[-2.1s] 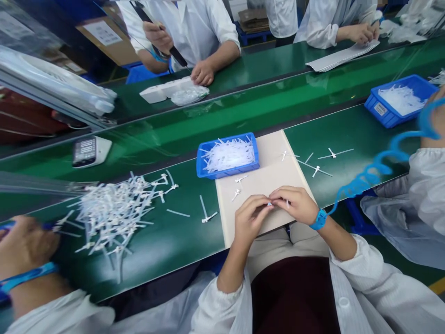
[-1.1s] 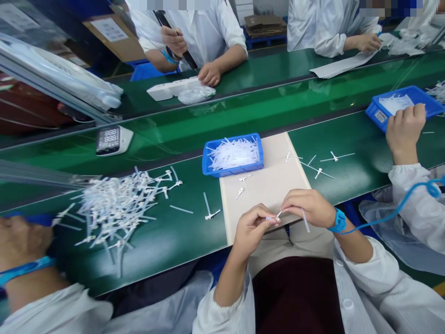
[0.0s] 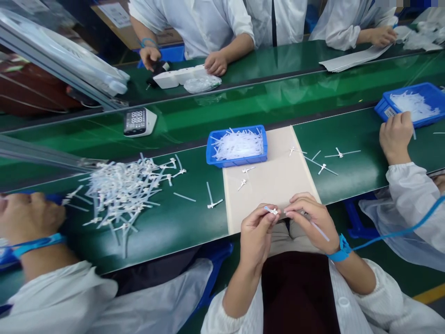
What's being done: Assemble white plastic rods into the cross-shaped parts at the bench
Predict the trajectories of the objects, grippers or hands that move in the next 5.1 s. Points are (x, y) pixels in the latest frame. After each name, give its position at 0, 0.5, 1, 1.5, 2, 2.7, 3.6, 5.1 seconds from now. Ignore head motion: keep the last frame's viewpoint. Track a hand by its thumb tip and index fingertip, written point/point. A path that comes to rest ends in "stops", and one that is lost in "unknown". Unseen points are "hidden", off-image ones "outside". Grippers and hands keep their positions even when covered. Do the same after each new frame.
white cross-shaped connector with rods: (274, 212) (279, 214) (279, 211) (285, 213) (288, 212) (283, 210) (295, 186) (287, 193)
white cross-shaped connector with rods: (311, 223) (309, 232) (306, 225) (310, 230) (315, 229) (327, 215) (309, 200) (310, 191)
left hand: (275, 213)/(273, 213) (280, 216)/(276, 219) (279, 213)/(278, 215) (284, 215)/(285, 217) (283, 216)/(286, 215) (278, 210)/(279, 207) (269, 192)/(271, 188) (281, 195)/(283, 196)
right hand: (287, 214)/(283, 217) (284, 216)/(280, 220) (283, 214)/(280, 219) (289, 215)/(284, 221) (289, 216)/(288, 219) (299, 208)/(288, 207) (300, 182)/(297, 185) (286, 193)/(287, 190)

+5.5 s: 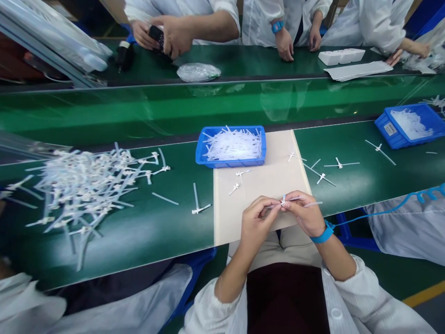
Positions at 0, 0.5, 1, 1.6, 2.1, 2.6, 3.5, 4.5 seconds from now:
white cross-shaped connector with rods: (283, 202) (284, 205) (283, 202) (281, 204) (277, 203) (278, 203) (339, 176) (339, 176)
white cross-shaped connector with rods: (311, 204) (309, 208) (311, 206) (307, 207) (305, 209) (307, 207) hidden (290, 194)
translucent white plastic rod: (275, 205) (277, 207) (277, 204) (275, 206) (270, 205) (272, 205) (333, 185) (333, 185)
left hand: (279, 205)/(280, 207) (278, 205)/(282, 206) (277, 203)/(280, 205) (275, 206)/(280, 208) (276, 206)/(278, 206) (276, 206)/(279, 206) (266, 205)/(265, 192) (272, 201)/(274, 191)
right hand: (283, 205)/(284, 202) (282, 205)/(283, 205) (282, 204)/(281, 201) (280, 205)/(281, 205) (279, 206)/(280, 201) (280, 205)/(280, 203) (349, 191)/(346, 176) (282, 190)/(287, 191)

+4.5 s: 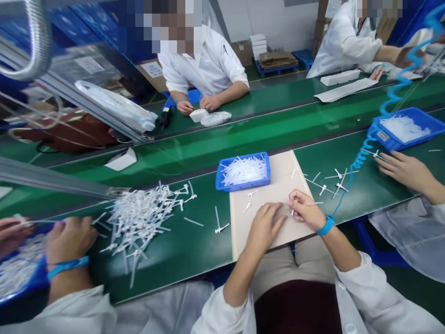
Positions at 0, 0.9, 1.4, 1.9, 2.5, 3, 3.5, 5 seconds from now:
white cross-shaped connector with rods: (294, 206) (292, 208) (284, 207) (288, 203) (287, 207) stops
left hand: (280, 215)/(281, 205) (287, 213)/(291, 205) (282, 207)/(285, 208) (277, 205)/(279, 202) (283, 208)/(285, 209) stops
right hand: (285, 203)/(292, 203) (294, 195)/(282, 199) (284, 208)/(285, 206) (288, 205)/(290, 203) (286, 208)/(286, 205) stops

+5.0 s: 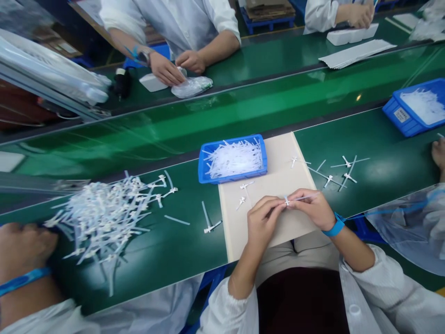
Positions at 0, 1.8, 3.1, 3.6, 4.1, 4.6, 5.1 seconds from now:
white cross-shaped connector with rods: (287, 202) hidden (348, 164) stops
white cross-shaped connector with rods: (210, 228) (212, 223) (242, 195) (246, 183) (251, 167) (254, 161) (255, 159)
translucent white plastic rod: hidden hidden hidden hidden (203, 171) (213, 149) (212, 145)
left hand: (283, 204)/(286, 205) (215, 224)/(214, 213) (240, 199)/(243, 197) (240, 197)/(238, 188) (206, 175)/(203, 174) (219, 149)/(216, 143) (208, 148)/(209, 148)
right hand: (287, 206)/(287, 203) (318, 174)/(318, 164) (248, 194)/(247, 191) (241, 200)/(234, 200) (245, 176)/(242, 165) (254, 158)/(249, 163) (255, 159)/(255, 158)

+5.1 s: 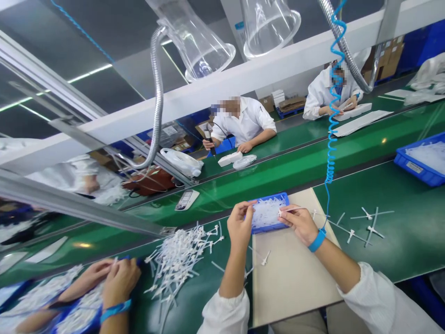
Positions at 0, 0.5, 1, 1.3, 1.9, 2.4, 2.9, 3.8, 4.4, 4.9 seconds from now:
white cross-shaped connector with rods: (280, 213) (278, 219) (278, 220) (278, 221) (279, 221) (278, 218) (279, 218) (359, 217) stops
small white plastic connector: (265, 261) (265, 261) (265, 261) (265, 261) (265, 261) (265, 261) (265, 261) (265, 261) (266, 261) (272, 232)
translucent white plastic rod: (253, 203) (272, 221) (272, 222) (273, 223) (274, 223) (272, 221) (274, 220) hidden hidden hidden
left hand: (251, 206)/(251, 205) (274, 221)/(276, 221) (273, 222)/(275, 223) (273, 222)/(276, 223) (274, 223)/(277, 224) (276, 220)/(277, 219) (277, 220)/(278, 220) (268, 213)/(272, 209) (269, 214)/(271, 211) (264, 216)/(266, 213)
right hand: (281, 213)/(282, 211) (278, 219)/(279, 217) (277, 221)/(278, 219) (277, 221)/(278, 220) (276, 222)/(278, 221) (277, 218)/(279, 217) (277, 218)/(278, 216) (347, 209)/(350, 189) (266, 263)/(264, 264) (271, 235)/(272, 232)

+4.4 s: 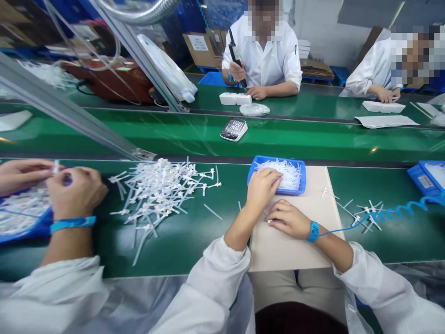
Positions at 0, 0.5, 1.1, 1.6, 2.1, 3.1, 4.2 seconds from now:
small white plastic connector: (269, 221) (289, 198) (294, 192) (296, 194) (293, 187) (297, 186) (297, 189)
translucent white plastic rod: hidden (284, 178) (291, 186) (292, 190) (288, 185) (290, 186) (293, 189)
left hand: (280, 178)/(283, 177) (284, 179)/(285, 177) (292, 188)/(290, 188) (298, 191)/(291, 191) (292, 185)/(287, 184) (294, 187)/(295, 186) (294, 189)/(296, 192)
right hand: (269, 223)/(265, 223) (288, 200)/(286, 197) (297, 194)/(294, 194) (297, 189)/(298, 185) (301, 187)/(300, 183) (301, 188)/(300, 187) (296, 190)/(296, 188)

